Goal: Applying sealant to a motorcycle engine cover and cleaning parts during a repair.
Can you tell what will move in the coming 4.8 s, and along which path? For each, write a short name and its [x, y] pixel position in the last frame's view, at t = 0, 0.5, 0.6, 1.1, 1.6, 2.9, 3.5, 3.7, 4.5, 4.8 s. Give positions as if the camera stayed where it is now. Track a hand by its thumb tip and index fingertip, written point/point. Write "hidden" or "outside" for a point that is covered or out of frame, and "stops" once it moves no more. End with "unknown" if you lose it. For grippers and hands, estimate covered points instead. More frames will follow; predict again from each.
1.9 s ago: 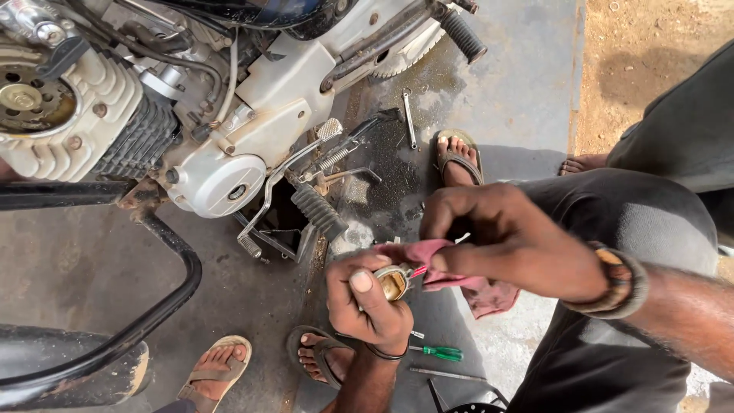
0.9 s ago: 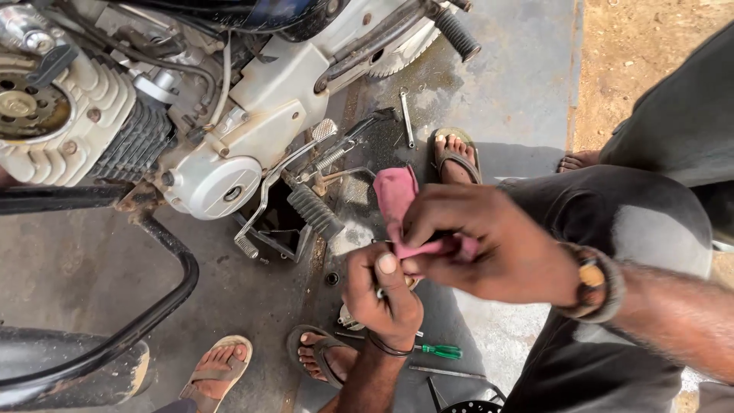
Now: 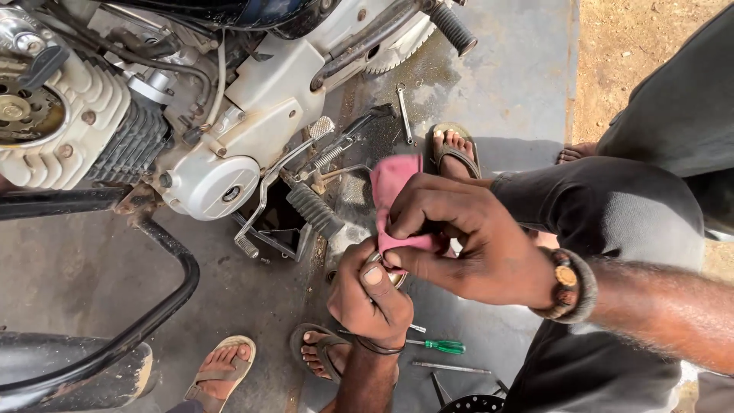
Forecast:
pink cloth rag: [399, 204] [412, 315] [417, 318] [409, 281] [434, 261] [435, 211] [373, 197] [383, 228] [375, 217] [438, 200]
small oval metal engine cover: [387, 270] [351, 266] [351, 262] [356, 268] [347, 251] [366, 238] [374, 233] [373, 235] [370, 240] [382, 252]
left hand: [361, 262]/[371, 236] [323, 269]/[344, 242] [312, 267]/[338, 239] [345, 253]/[352, 239] [327, 243]/[328, 228] [353, 232]/[342, 208] [359, 227]/[351, 202] [367, 235]/[370, 188] [328, 243]/[322, 195] [355, 236]/[366, 186]
right hand: [397, 263]/[403, 242] [385, 279]/[389, 264] [385, 273]/[387, 261] [387, 272]/[399, 259] [409, 252]/[411, 242] [439, 168]/[429, 157] [393, 216]/[393, 205] [382, 254]/[389, 234] [393, 267]/[381, 251] [404, 269]/[394, 258]

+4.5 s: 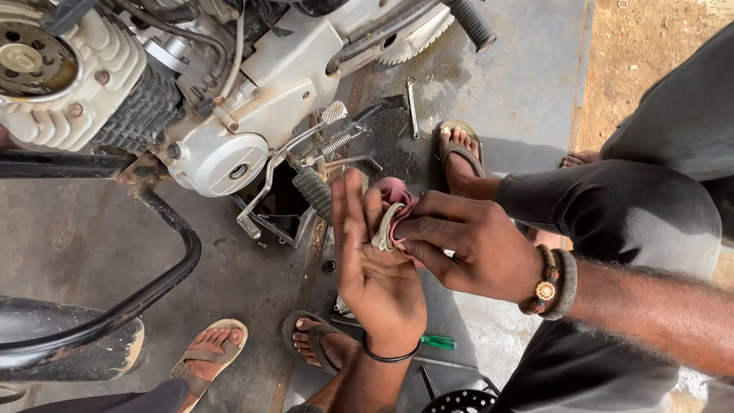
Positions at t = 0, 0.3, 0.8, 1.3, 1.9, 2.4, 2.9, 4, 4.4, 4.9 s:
pink cloth rag: [397, 204] [460, 195] [460, 197] [425, 225] [402, 209] [400, 227] [380, 211] [386, 194] [415, 220] [451, 313]
small oval metal engine cover: [388, 227] [399, 241] [410, 239] [388, 228] [375, 233] hidden hidden [372, 238] [396, 253] [355, 238]
left hand: [346, 226]/[342, 178] [373, 222]/[388, 173] [382, 222]/[406, 191] [349, 222]/[375, 184] [343, 225]/[361, 177] [353, 223]/[395, 179] [364, 262]/[363, 199] [327, 228]/[346, 182] [365, 217]/[375, 175] [312, 230]/[326, 187]
right hand: [410, 257]/[400, 239] [418, 261]/[409, 248] [415, 250]/[417, 226] [423, 223]/[425, 203] [409, 266]/[381, 235] [420, 276]/[398, 260] [394, 231]/[394, 215] [402, 261]/[397, 233] [415, 225]/[414, 208] [425, 286]/[422, 269]

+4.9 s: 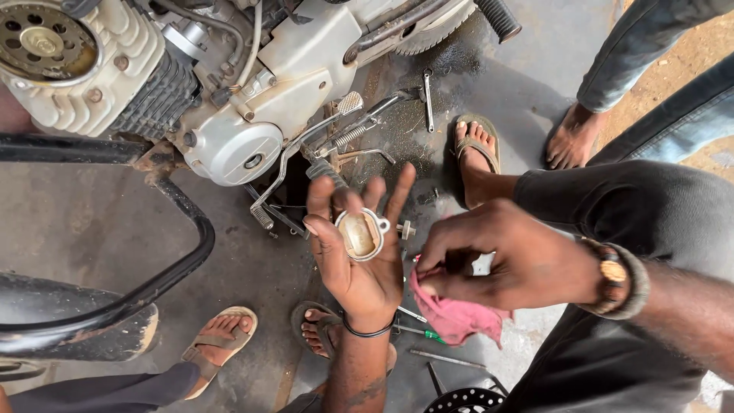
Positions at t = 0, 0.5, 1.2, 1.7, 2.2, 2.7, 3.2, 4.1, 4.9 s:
pink cloth rag: [459, 314] [406, 317] [399, 247] [464, 220] [429, 286] [468, 227] [472, 201] [470, 261] [477, 263]
small oval metal engine cover: [359, 234] [367, 239] [379, 246] [395, 254] [381, 256] [378, 246] hidden hidden hidden
left hand: [314, 226]/[329, 180] [354, 211]/[383, 202] [324, 218]/[369, 194] [358, 208]/[384, 203] [337, 214]/[375, 199] [317, 207]/[372, 188] [422, 221]/[430, 213] [406, 266]/[400, 260] [407, 259]/[404, 251]
right hand: [432, 285]/[429, 268] [419, 288]/[394, 258] [434, 274]/[418, 254] [442, 282]/[418, 262] [429, 304]/[406, 283] [464, 231]/[463, 216] [437, 221]/[420, 180] [473, 279]/[478, 262] [455, 266]/[451, 230]

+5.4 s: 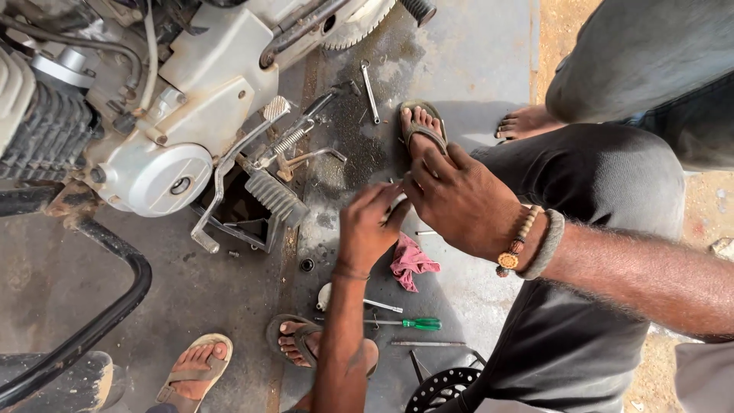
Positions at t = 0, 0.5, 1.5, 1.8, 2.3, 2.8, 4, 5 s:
small oval metal engine cover: hidden [329, 242] [334, 265] hidden hidden hidden [370, 231] [379, 203]
red and white sealant tube: [390, 241] [370, 245] [382, 259] [387, 248] [396, 298] hidden [370, 241] [370, 210]
small white tube cap: hidden [360, 232] [371, 244] [360, 232] [377, 208] hidden hidden hidden
left hand: [407, 207]/[402, 189] [378, 241]/[359, 219] [389, 254]/[368, 236] [356, 230]/[359, 218] [366, 204]/[384, 202] [403, 248]/[393, 245] [326, 213]/[391, 196] [406, 214]/[368, 168]
right hand: [427, 208]/[416, 180] [419, 246]/[393, 212] [406, 258]/[385, 225] [398, 245]/[378, 224] [429, 259]/[399, 235] [448, 277]/[414, 254] [438, 213]/[422, 181] [443, 186]/[433, 160]

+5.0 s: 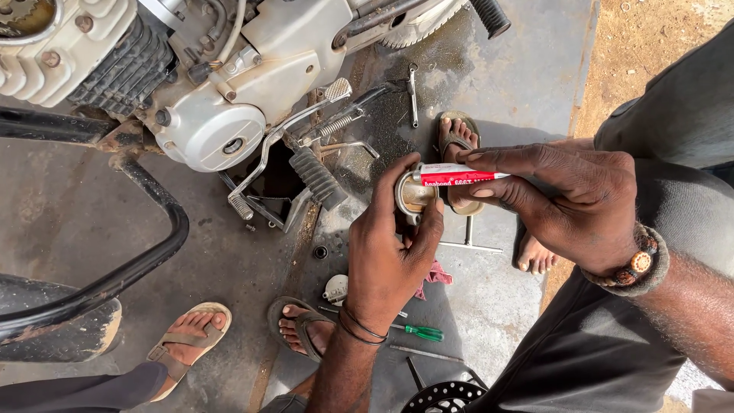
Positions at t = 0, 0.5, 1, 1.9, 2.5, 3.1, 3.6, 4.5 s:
red and white sealant tube: [461, 174] [463, 173] [464, 174] [470, 176] [469, 182] [464, 192] [460, 203] [449, 203]
left hand: [440, 208]/[413, 156] [440, 208]/[407, 154] [441, 208]/[408, 153] [447, 207]/[410, 154] [456, 218]/[401, 157] [457, 220]/[396, 161] [459, 220]/[398, 161] [470, 225]/[416, 165]
right hand: [487, 185]/[484, 158] [492, 184]/[485, 156] [496, 180]/[487, 159] [501, 183]/[496, 161] [501, 188]/[493, 166] [502, 199]/[488, 173] [502, 214]/[486, 184] [488, 210]/[471, 182]

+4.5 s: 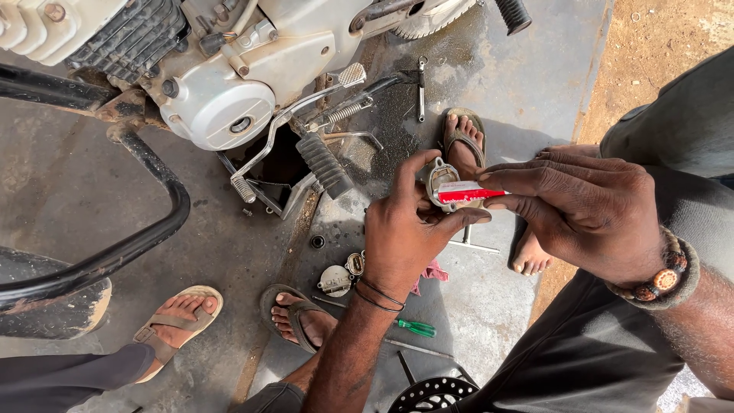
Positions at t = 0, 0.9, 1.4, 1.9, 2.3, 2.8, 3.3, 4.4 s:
small oval metal engine cover: [443, 184] [450, 186] [449, 187] [447, 184] [417, 178] [376, 164] [443, 96] [361, 121]
red and white sealant tube: [470, 193] [482, 171] [487, 166] [494, 164] [521, 127] [402, 211] [403, 229] hidden
left hand: [484, 218]/[434, 152] [490, 221]/[442, 155] [488, 221]/[441, 153] [488, 219]/[440, 151] [460, 205]/[410, 137] [432, 190]/[368, 117] [484, 123]/[431, 26] [407, 157]/[351, 78]
right hand: [509, 203]/[495, 173] [515, 178]/[509, 156] [518, 172]/[515, 152] [523, 171]/[522, 152] [538, 131]/[536, 113] [407, 209]/[409, 203] [417, 238]/[412, 231] [377, 172]/[371, 88]

